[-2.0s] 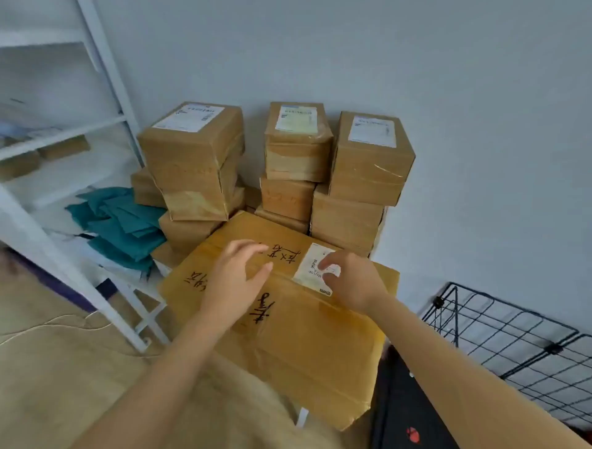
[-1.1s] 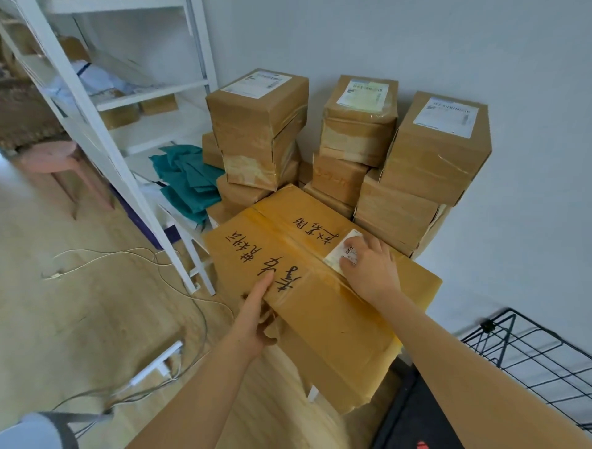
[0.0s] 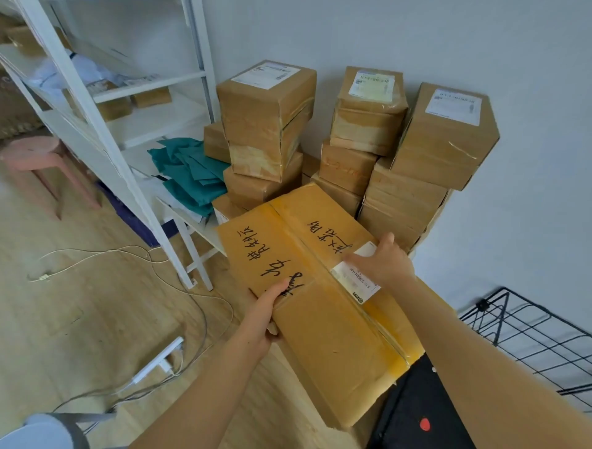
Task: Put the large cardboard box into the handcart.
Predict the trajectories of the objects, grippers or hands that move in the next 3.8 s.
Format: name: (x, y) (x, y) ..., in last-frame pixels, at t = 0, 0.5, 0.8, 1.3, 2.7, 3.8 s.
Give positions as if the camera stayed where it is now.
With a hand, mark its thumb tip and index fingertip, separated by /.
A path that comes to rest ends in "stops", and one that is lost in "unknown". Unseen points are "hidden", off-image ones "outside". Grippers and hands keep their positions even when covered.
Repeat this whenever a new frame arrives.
large yellow cardboard box with handwriting: (328, 296) (337, 334) (361, 367) (425, 411) outside (476, 424)
left hand: (291, 280)/(284, 285) (301, 314)/(276, 307) (327, 346)/(300, 324) (406, 379)/(378, 340) outside (469, 404)/(458, 379)
right hand: (340, 253)/(377, 243) (355, 287)/(397, 278) (395, 330)/(444, 325) (509, 389)/(554, 413) outside outside

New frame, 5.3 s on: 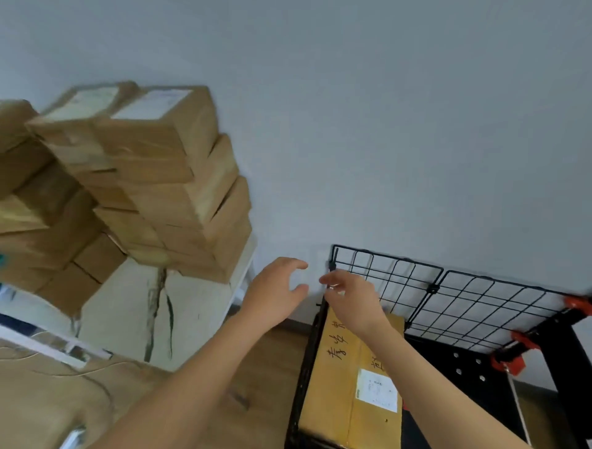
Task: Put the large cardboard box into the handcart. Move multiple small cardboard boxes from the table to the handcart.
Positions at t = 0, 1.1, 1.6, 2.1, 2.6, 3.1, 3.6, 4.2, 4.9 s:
small cardboard box with white label: (14, 125) (14, 125) (14, 125) (9, 154) outside outside (155, 154) (442, 293) (461, 312)
left hand: (307, 280)/(309, 258) outside outside outside outside outside outside/(6, 100) (420, 297)/(397, 240) (456, 299)/(445, 282)
right hand: (329, 288)/(317, 277) outside outside/(14, 133) outside/(4, 133) outside outside (56, 194)/(127, 150) (457, 328)/(509, 300) (475, 321)/(489, 306)

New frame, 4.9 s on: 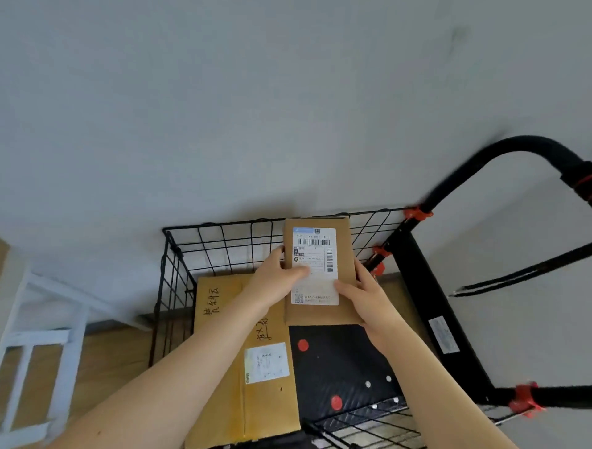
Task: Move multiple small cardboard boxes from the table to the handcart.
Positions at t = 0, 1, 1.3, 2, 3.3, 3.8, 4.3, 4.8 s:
small cardboard box with white label: (320, 270) (306, 307) (307, 306) stops
left hand: (309, 265)/(297, 244) (307, 305)/(292, 297) (307, 310)/(287, 296) (306, 304)/(299, 298) unknown
right hand: (333, 280)/(344, 253) (316, 310)/(318, 295) (313, 307)/(320, 293) (335, 312)/(332, 307) unknown

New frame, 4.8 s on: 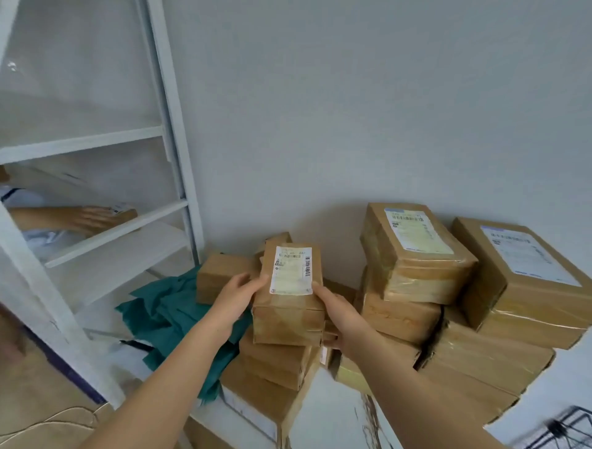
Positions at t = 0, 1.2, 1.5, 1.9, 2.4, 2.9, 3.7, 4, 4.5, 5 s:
small taped cardboard box with yellowish label: (290, 292) (334, 226) (514, 265) outside outside outside outside outside outside outside
left hand: (267, 272)/(250, 272) (309, 218)/(296, 195) (483, 258)/(429, 207) outside outside outside outside outside outside outside
right hand: (308, 280)/(317, 295) (370, 249)/(361, 243) (575, 305)/(529, 279) outside outside outside outside outside outside outside

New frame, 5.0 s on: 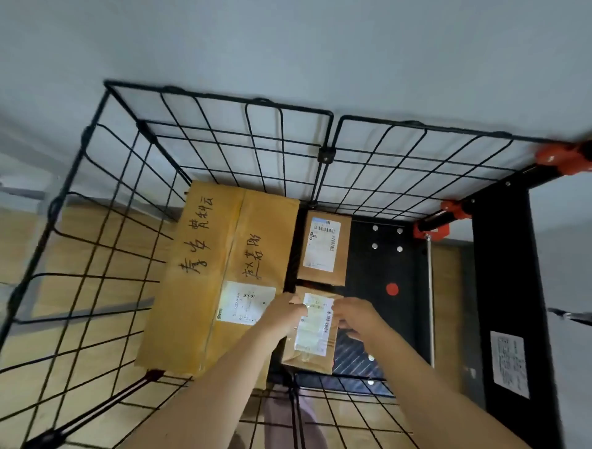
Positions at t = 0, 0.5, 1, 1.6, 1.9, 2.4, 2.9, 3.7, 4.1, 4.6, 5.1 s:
left hand: (304, 308)/(308, 302) (202, 318)/(218, 283) unknown
right hand: (334, 310)/(329, 315) (266, 307)/(258, 286) unknown

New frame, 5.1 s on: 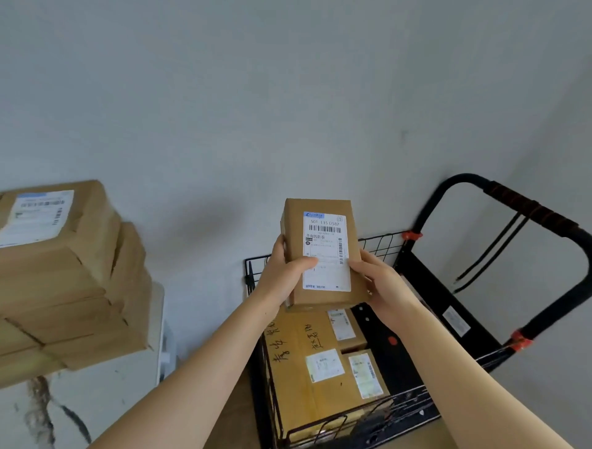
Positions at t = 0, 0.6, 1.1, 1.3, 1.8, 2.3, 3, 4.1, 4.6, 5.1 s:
small cardboard box with white and blue label: (323, 253) (391, 268) (396, 288) (390, 298) (377, 319) (372, 313) (378, 299) hidden hidden hidden
left hand: (315, 257)/(301, 232) (386, 268)/(376, 256) (389, 279)/(381, 277) (384, 293)/(378, 294) (375, 318)/(367, 317) (373, 318)/(365, 316) (362, 309)/(357, 304) (185, 334)/(176, 302) outside outside
right hand: (347, 262)/(343, 244) (409, 267)/(410, 256) (409, 288)/(405, 281) (401, 294)/(396, 291) (385, 320)/(381, 313) (386, 323)/(382, 315) (385, 312)/(380, 307) (240, 307)/(221, 304) (114, 257)/(90, 247) (76, 233)/(91, 213)

